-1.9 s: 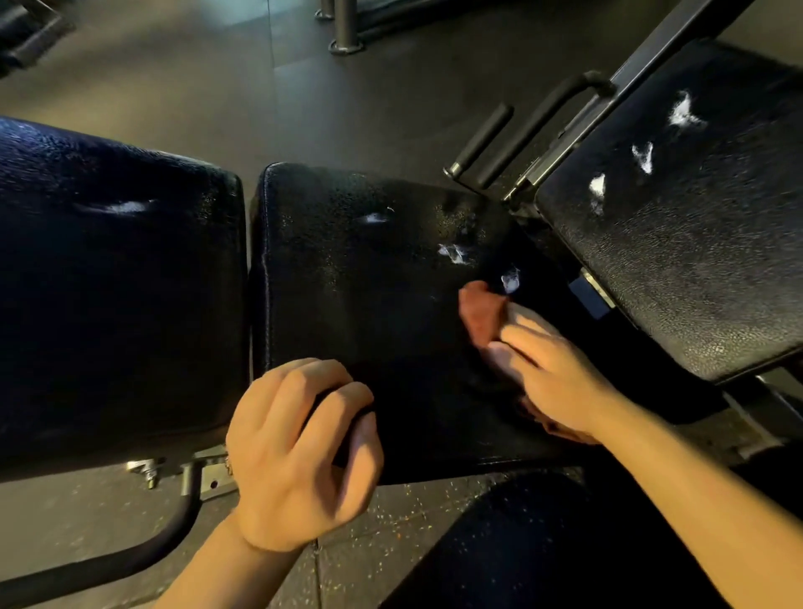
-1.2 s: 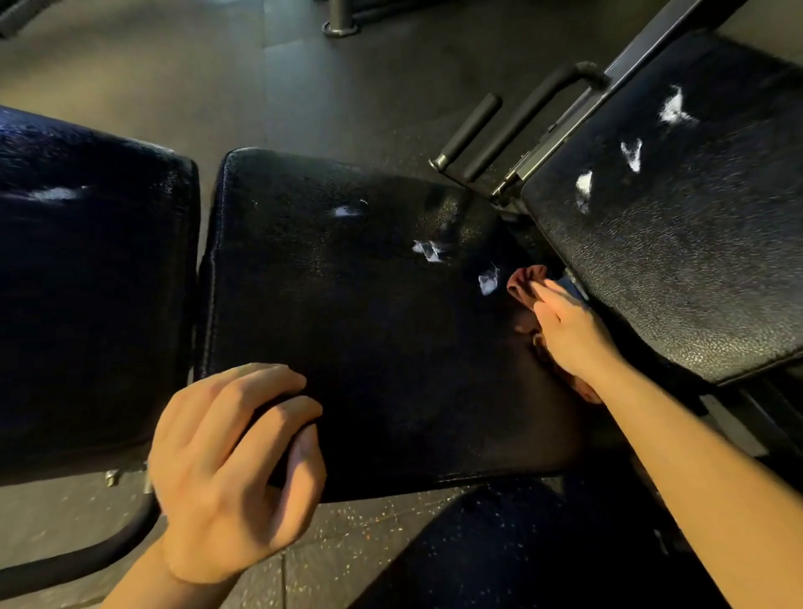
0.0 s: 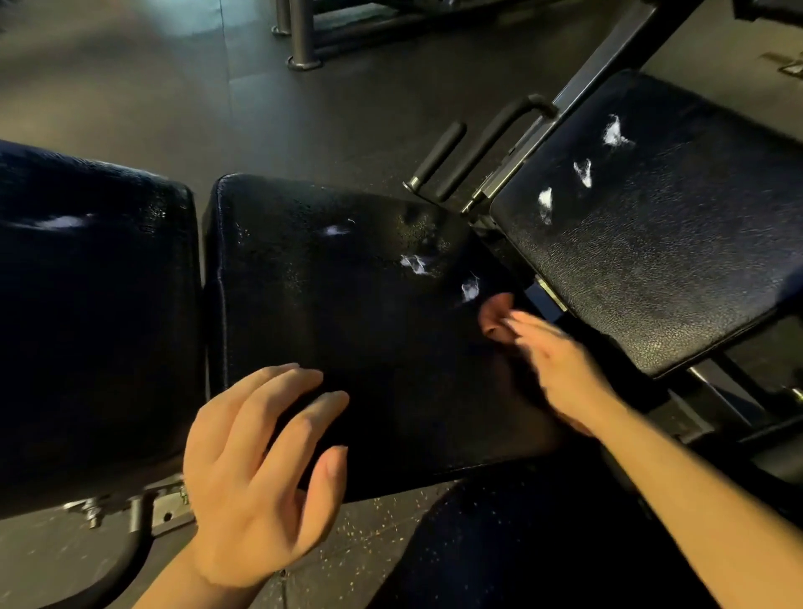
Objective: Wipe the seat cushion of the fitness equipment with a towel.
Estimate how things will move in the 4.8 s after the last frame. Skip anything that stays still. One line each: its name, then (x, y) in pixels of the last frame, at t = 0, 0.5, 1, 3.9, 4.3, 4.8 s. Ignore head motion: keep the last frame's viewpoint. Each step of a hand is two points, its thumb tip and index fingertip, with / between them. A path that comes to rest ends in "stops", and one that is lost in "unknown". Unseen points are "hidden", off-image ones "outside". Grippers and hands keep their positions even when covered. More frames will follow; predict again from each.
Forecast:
reddish-brown towel: (497, 316) (244, 330) (524, 362) hidden hidden hidden
left hand: (336, 421)/(341, 381) (331, 443)/(322, 337) (166, 467)/(174, 424) unknown
right hand: (517, 337)/(503, 317) (305, 405)/(291, 368) (539, 365)/(530, 348) unknown

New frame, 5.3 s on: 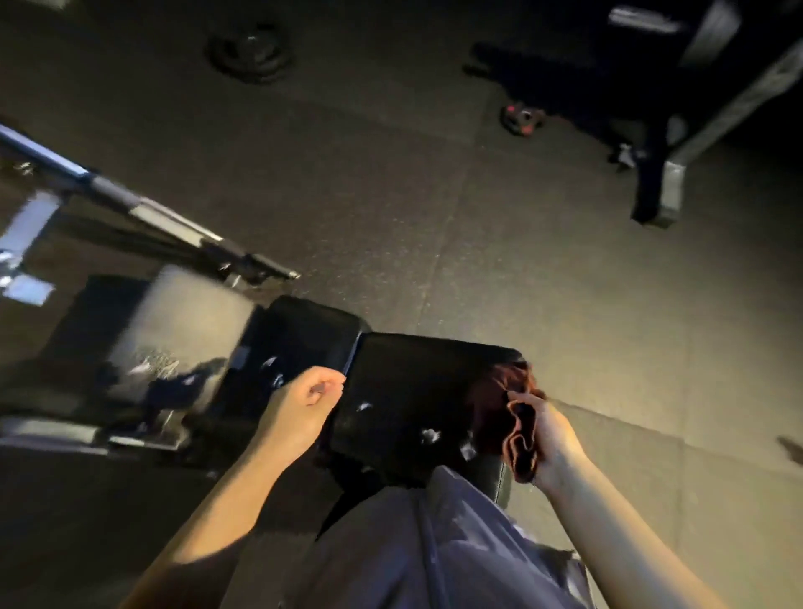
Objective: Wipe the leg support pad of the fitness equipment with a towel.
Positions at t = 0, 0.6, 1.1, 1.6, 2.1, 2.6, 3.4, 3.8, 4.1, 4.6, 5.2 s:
reddish-brown towel: (508, 411) (554, 538) (503, 438) (501, 441) (487, 481) (512, 387) (518, 383) (487, 480) (494, 453) (500, 442) (418, 490)
left hand: (335, 389)/(348, 384) (431, 411)/(442, 405) (413, 497)/(427, 484) (418, 475)/(424, 449) (418, 487)/(419, 454) (417, 477)/(421, 443) (420, 478)/(427, 447) (417, 487)/(422, 453) (419, 479)/(426, 448) (418, 484)/(421, 456) (373, 461)/(372, 435)
right hand: (502, 401)/(492, 400) (557, 533)/(563, 512) (493, 456)/(503, 429) (498, 453)/(520, 426) (491, 496)/(503, 477) (510, 395)/(525, 388) (520, 386)/(528, 393) (489, 488)/(505, 471) (496, 457)/(512, 440) (499, 449)/(513, 430) (408, 485)/(433, 500)

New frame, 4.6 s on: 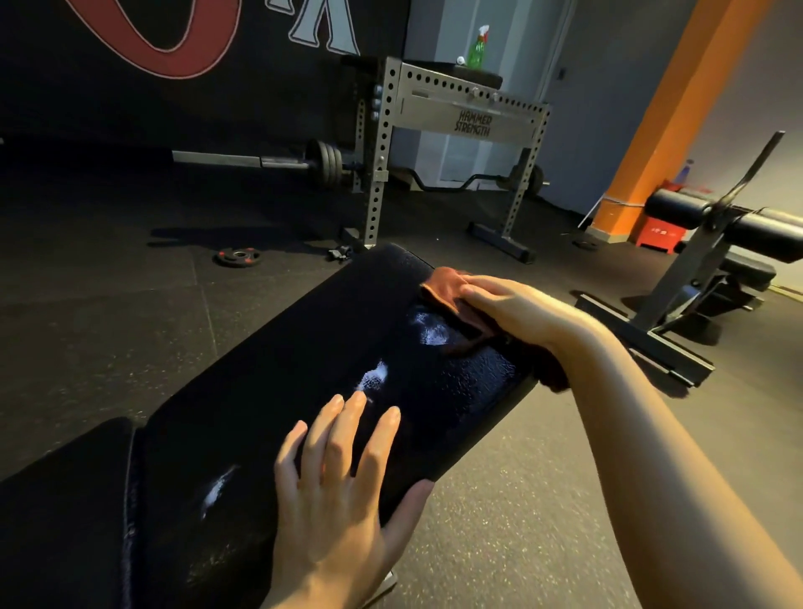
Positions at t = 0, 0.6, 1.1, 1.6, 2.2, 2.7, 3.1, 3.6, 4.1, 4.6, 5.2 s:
reddish-brown towel: (452, 296) (429, 428) (497, 338) (408, 414) (393, 468) (475, 340) (332, 516) (365, 466) outside (215, 604) (294, 540)
left hand: (419, 479)/(383, 406) (306, 558)/(268, 495) (305, 550)/(276, 492) (246, 542)/(226, 496) (238, 542)/(218, 506) (237, 539)/(217, 504) (185, 581)/(179, 534) outside outside outside outside
right hand: (459, 285)/(449, 279) (408, 449)/(464, 400) (502, 358)/(523, 332) (427, 419)/(436, 380) (354, 503)/(431, 464) (504, 344)/(486, 332) (298, 566)/(264, 545) (381, 477)/(361, 458) outside (262, 603)/(206, 585) (345, 517)/(283, 522)

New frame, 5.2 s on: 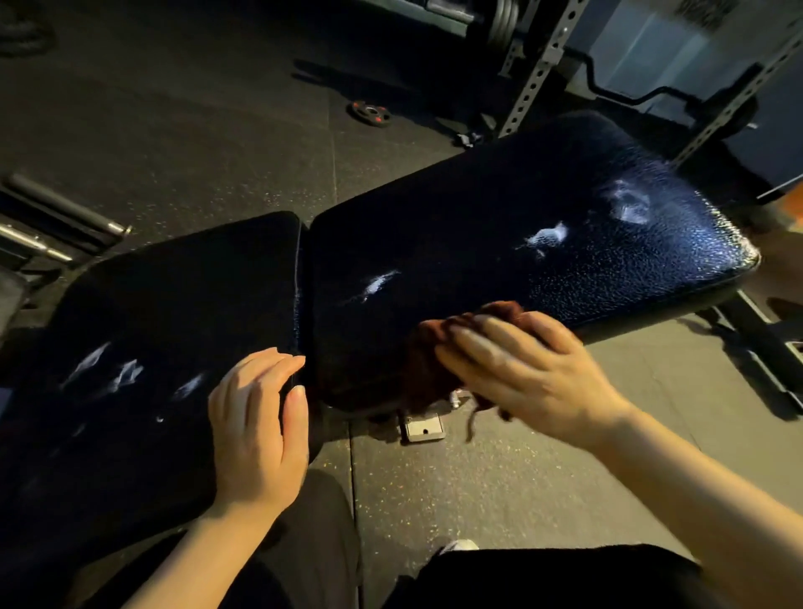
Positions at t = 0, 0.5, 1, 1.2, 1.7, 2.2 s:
reddish-brown towel: (445, 352) (350, 388) (238, 476) (232, 479) (260, 464) (278, 429)
left hand: (293, 382)/(291, 355) (265, 401)/(270, 368) (174, 428)/(186, 399) (176, 420)/(189, 395) (124, 535)/(123, 501) (35, 552)/(37, 514)
right hand: (490, 353)/(445, 333) (342, 405)/(316, 407) (238, 462)/(225, 420) (241, 450)/(243, 426) (176, 556)/(159, 547) (228, 500)/(183, 487)

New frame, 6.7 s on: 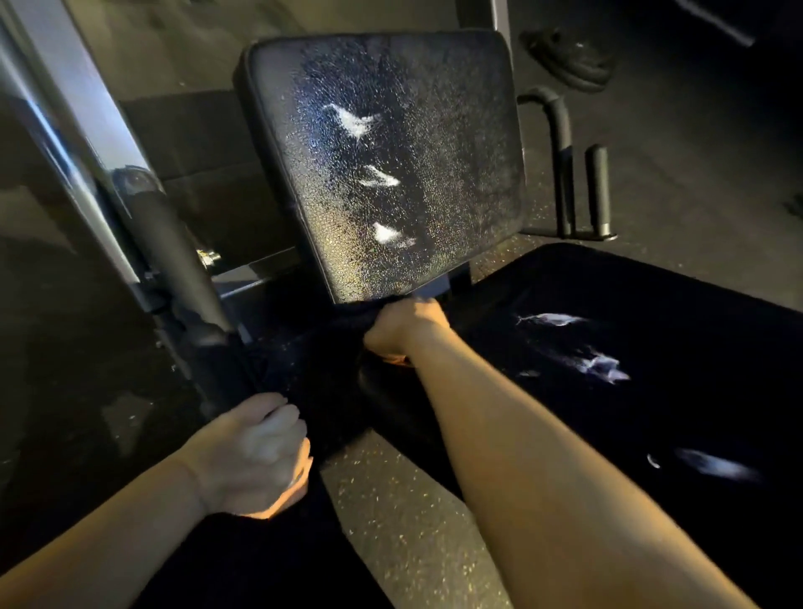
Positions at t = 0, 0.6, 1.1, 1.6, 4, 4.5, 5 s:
reddish-brown towel: (397, 359) (340, 417) (403, 351) (419, 265) (293, 324) (237, 202) (234, 184)
right hand: (375, 331)/(390, 328) (383, 450)/(344, 402) (418, 300)/(430, 306) (410, 271)/(440, 264) (316, 268)/(306, 286) (275, 239)/(265, 191) (297, 290)/(291, 288)

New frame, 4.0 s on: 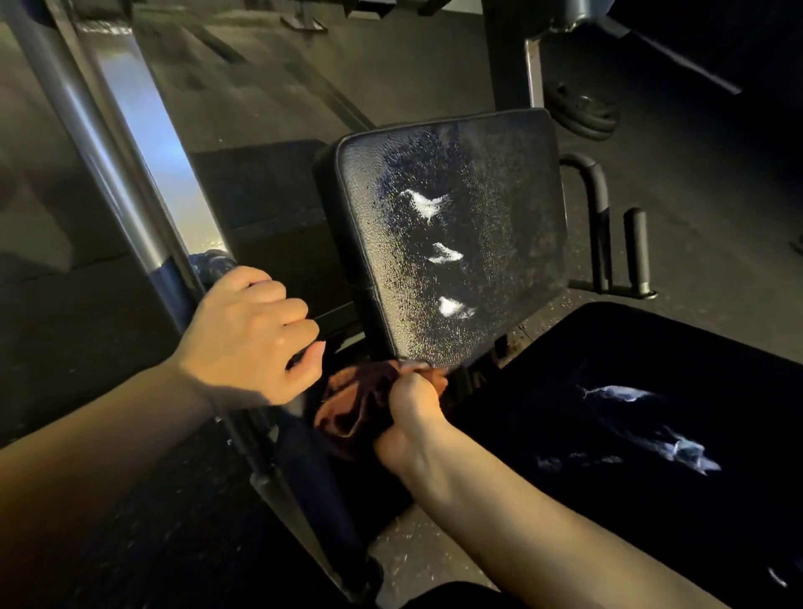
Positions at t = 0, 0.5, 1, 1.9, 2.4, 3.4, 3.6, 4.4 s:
reddish-brown towel: (360, 402) (316, 285) (313, 267) (307, 234) (405, 127) (474, 116) (415, 122) (412, 123)
left hand: (322, 324)/(290, 338) (315, 325)/(295, 339) (303, 341)/(286, 347) (339, 337)/(302, 350) (330, 337)/(297, 337) (327, 330)/(293, 339) (325, 332)/(292, 337) (313, 336)/(280, 341)
right hand: (384, 343)/(371, 360) (351, 321)/(343, 273) (367, 368)/(356, 362) (338, 265)/(324, 219) (420, 94)/(438, 106) (491, 73)/(496, 100) (432, 77)/(443, 106) (411, 90)/(423, 101)

